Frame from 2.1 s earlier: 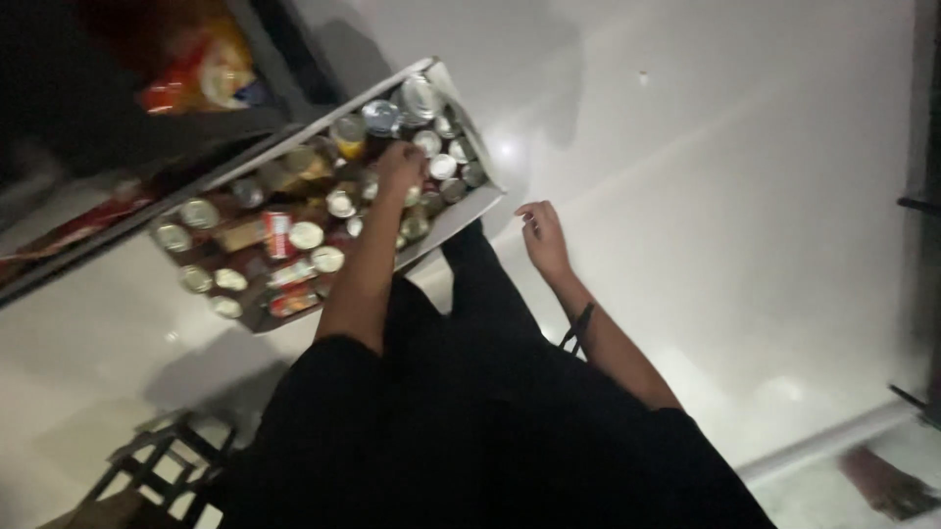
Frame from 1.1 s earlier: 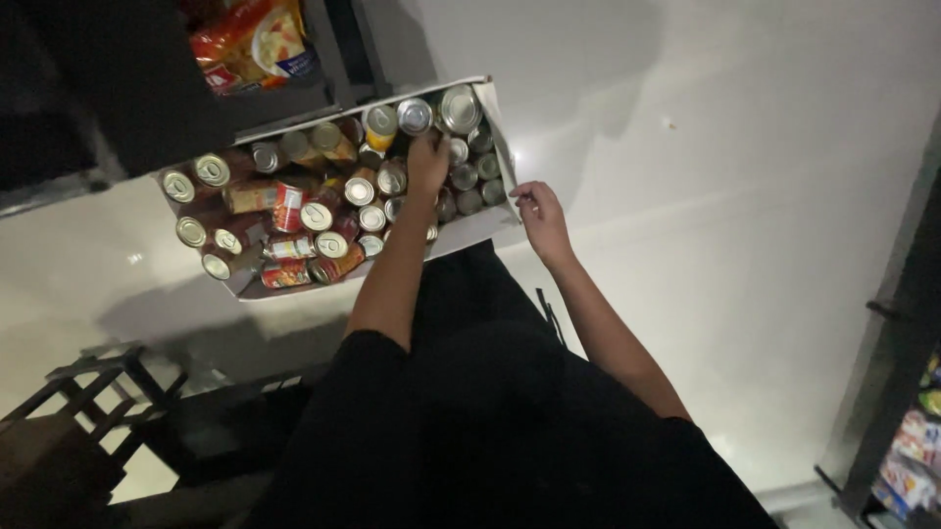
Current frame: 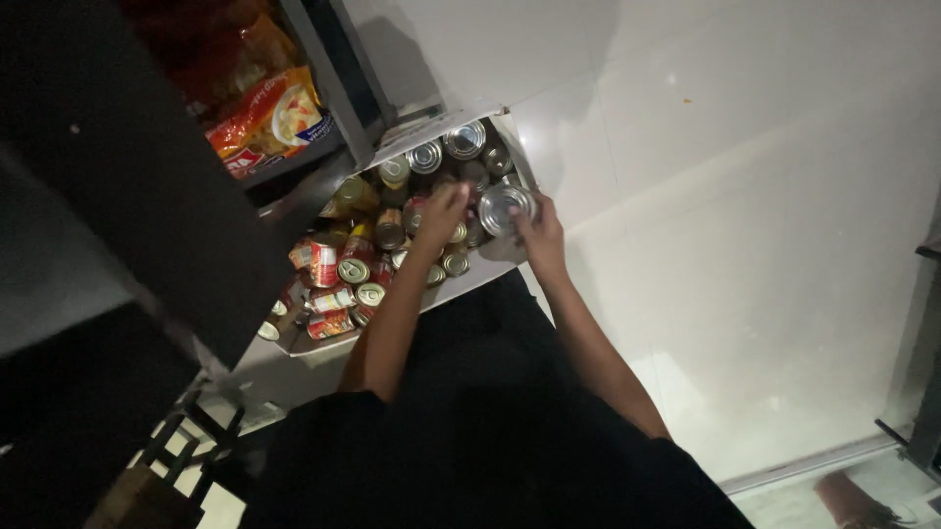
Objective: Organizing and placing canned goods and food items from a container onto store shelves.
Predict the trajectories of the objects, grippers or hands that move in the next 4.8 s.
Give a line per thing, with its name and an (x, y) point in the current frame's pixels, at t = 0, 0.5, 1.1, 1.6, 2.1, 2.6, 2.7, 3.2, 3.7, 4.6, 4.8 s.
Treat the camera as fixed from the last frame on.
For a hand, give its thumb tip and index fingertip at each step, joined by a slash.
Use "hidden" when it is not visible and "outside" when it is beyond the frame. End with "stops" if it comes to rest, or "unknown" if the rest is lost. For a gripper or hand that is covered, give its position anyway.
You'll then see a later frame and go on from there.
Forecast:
green Del Monte can: (504, 209) (550, 225) (609, 200) (801, 144) outside hidden hidden hidden hidden hidden hidden
green Del Monte can: (466, 140) (482, 161) (503, 190) (630, 207) (476, 175) outside outside hidden hidden outside outside
left hand: (468, 189)/(477, 197) (473, 150)/(487, 126) (511, 210)/(477, 164) (632, 244)/(569, 177) (596, 204)/(325, 314) unknown
right hand: (512, 209)/(526, 194) (553, 226)/(570, 210) (650, 174)/(600, 190) (859, 60)/(801, 57) outside unknown

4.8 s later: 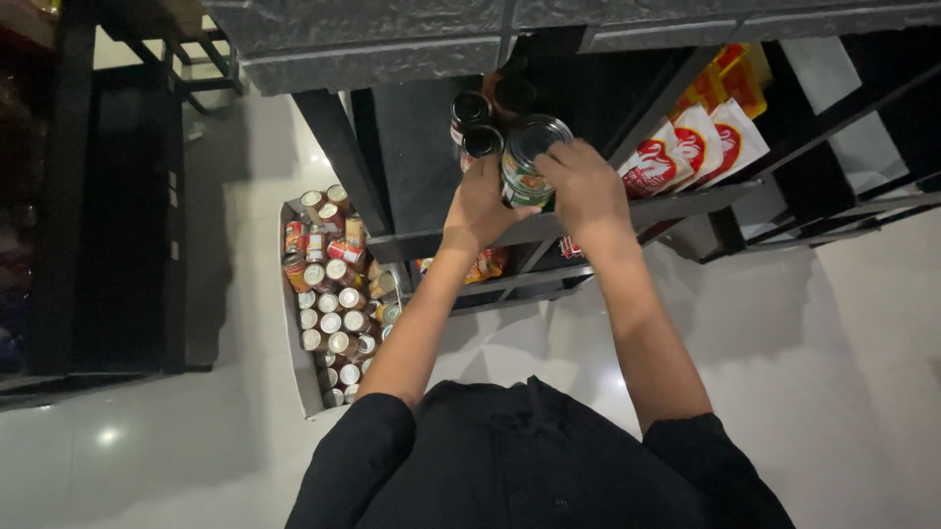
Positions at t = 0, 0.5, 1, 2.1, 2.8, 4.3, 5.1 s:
left hand: (537, 211)/(503, 160) (543, 210)/(506, 155) (541, 208)/(498, 148) (370, 458)/(337, 434) outside (131, 243)/(133, 235) (211, 156)/(216, 151)
right hand: (561, 183)/(541, 165) (551, 192)/(534, 164) (550, 189)/(543, 165) (433, 432)/(407, 391) (192, 506)/(175, 487) (202, 271)/(205, 267) (297, 201)/(330, 173)

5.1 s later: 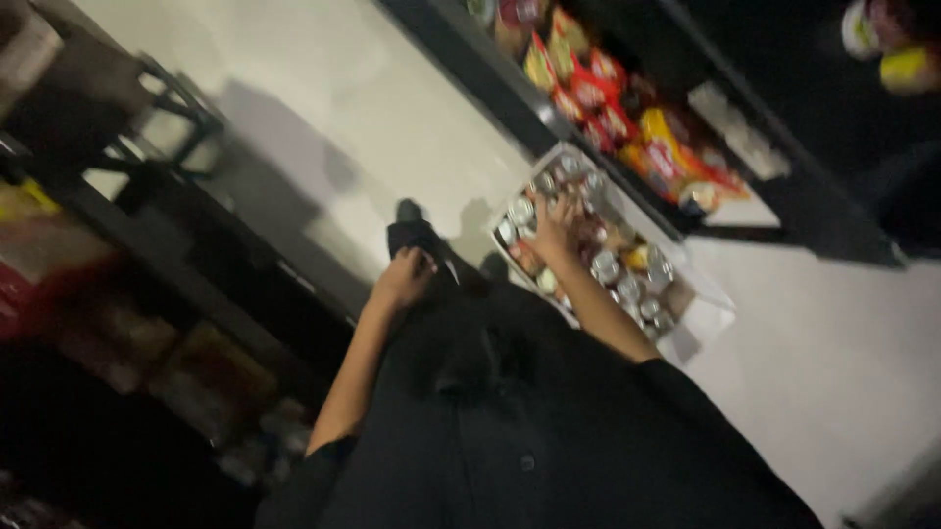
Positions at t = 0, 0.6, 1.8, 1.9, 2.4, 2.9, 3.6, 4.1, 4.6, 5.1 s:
Hunt's baked beans can with purple band: hidden hidden (565, 211) (559, 216) (534, 243) (456, 247) (478, 225) (510, 231) (499, 253) (484, 244)
Hunt's pork and beans can: hidden hidden (559, 247) (559, 247) hidden hidden (565, 245) (582, 257) (565, 256) (540, 255)
left hand: (433, 267)/(425, 256) (406, 216)/(401, 207) (474, 250)/(469, 240) (483, 247)/(480, 237) (533, 238)/(538, 239) (464, 234)/(459, 232) (470, 200)/(481, 209) (484, 196)/(521, 212) (512, 233)/(509, 232) (497, 220)/(501, 224)
right hand: (523, 240)/(539, 191) (508, 218)/(528, 168) (559, 222)/(576, 196) (575, 226)/(585, 205) (549, 248)/(546, 220) (537, 249)/(551, 225) (586, 237)/(577, 229) (610, 236)/(575, 239) (586, 238)/(561, 238) (559, 229)/(529, 240)

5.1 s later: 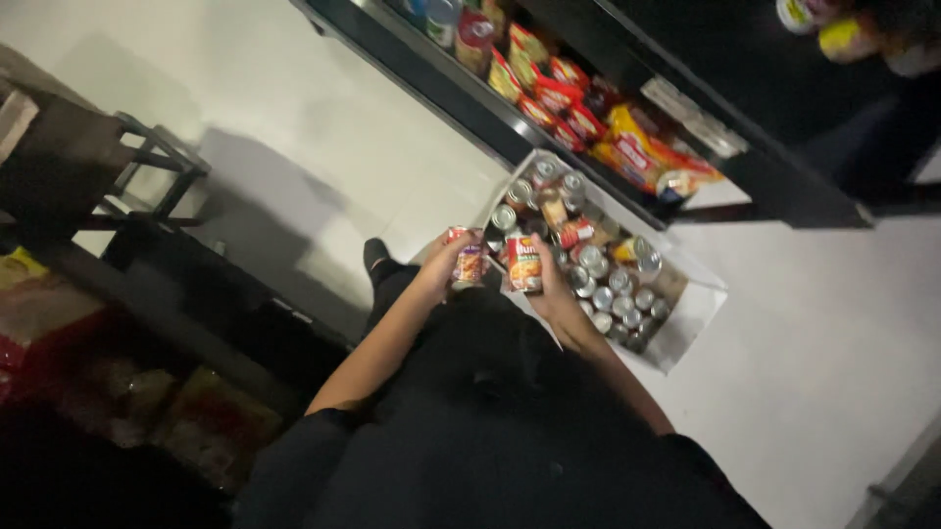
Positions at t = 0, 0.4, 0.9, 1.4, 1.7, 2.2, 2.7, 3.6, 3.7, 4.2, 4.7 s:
Hunt's baked beans can with purple band: (466, 259) (388, 235) (281, 209) (348, 209) (455, 229) (537, 233) hidden hidden hidden hidden (538, 234)
Hunt's pork and beans can: (523, 263) (456, 232) (341, 196) (432, 250) (508, 312) (564, 347) (532, 266) (491, 240) (497, 236) (540, 255) (507, 245)
red Hunt's pork and beans can: (575, 232) (575, 232) (575, 232) (575, 232) (575, 232) (575, 232) (575, 232) (575, 242) (575, 243) (576, 268) (583, 263)
left hand: (476, 233)/(481, 237) (384, 213)/(392, 215) (264, 180)/(279, 185) (363, 197)/(360, 200) (464, 247)/(466, 229) (530, 240)/(549, 232) (543, 238)/(548, 257) (503, 229)/(503, 233) (499, 226)/(504, 221) (552, 227)/(561, 240) (521, 224)/(534, 236)
right hand: (538, 236)/(511, 250) (477, 201)/(447, 214) (368, 170)/(338, 179) (463, 241)/(437, 234) (541, 315)/(522, 302) (594, 349)/(574, 333) (551, 255)/(550, 248) (557, 252)/(570, 217) (555, 259)/(583, 228) (563, 296)/(605, 264) (559, 283)/(610, 241)

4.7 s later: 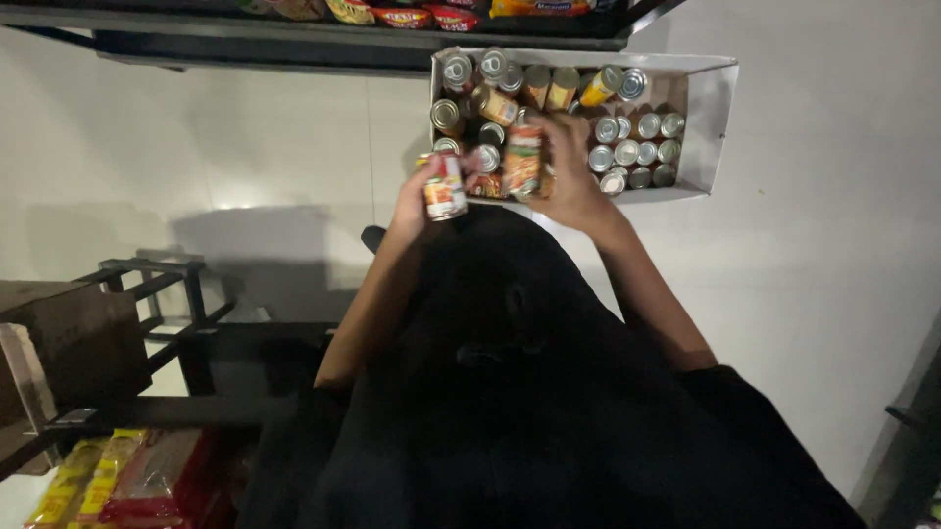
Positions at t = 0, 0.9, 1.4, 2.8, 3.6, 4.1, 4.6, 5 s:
Hunt's pork and beans can: (443, 185) (382, 205) (370, 221) (412, 219) (409, 208) (403, 204) (368, 215) (264, 247)
red Hunt's pork and beans can: (523, 159) (419, 191) (402, 207) (444, 210) (441, 200) (435, 196) (399, 204) (295, 235)
red pull-tab can: (485, 185) (485, 185) (481, 176) (547, 144) (591, 127) (543, 138) (508, 154) (436, 148)
left hand: (441, 155)/(466, 156) (357, 179)/(404, 161) (346, 198)/(389, 181) (400, 193)/(432, 185) (395, 181)/(431, 175) (387, 175)/(428, 169) (352, 189)/(388, 177) (243, 222)/(283, 211)
right hand: (515, 193)/(535, 118) (496, 183)/(491, 166) (484, 189)/(473, 177) (530, 127)/(553, 111) (620, 94)/(578, 112) (545, 110)/(536, 115) (484, 156)/(505, 136) (417, 148)/(433, 133)

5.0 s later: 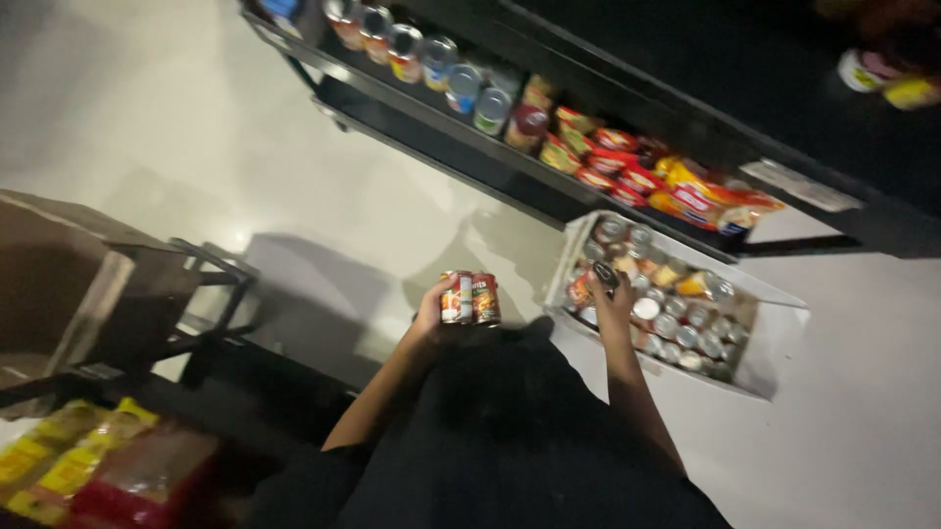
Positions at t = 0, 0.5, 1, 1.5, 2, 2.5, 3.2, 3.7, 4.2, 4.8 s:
Hunt's pork and beans can: (456, 297) (257, 269) (82, 99) outside outside outside outside outside outside outside
red Hunt's pork and beans can: (485, 298) (289, 254) (117, 74) outside outside outside outside outside outside outside
red pull-tab can: (600, 281) (372, 225) (202, 21) outside outside outside outside stops
left hand: (456, 272)/(483, 277) (228, 244)/(281, 227) (31, 71)/(97, 51) outside outside outside outside outside outside outside
right hand: (591, 275)/(600, 269) (369, 194)/(363, 196) outside outside outside outside outside outside outside outside

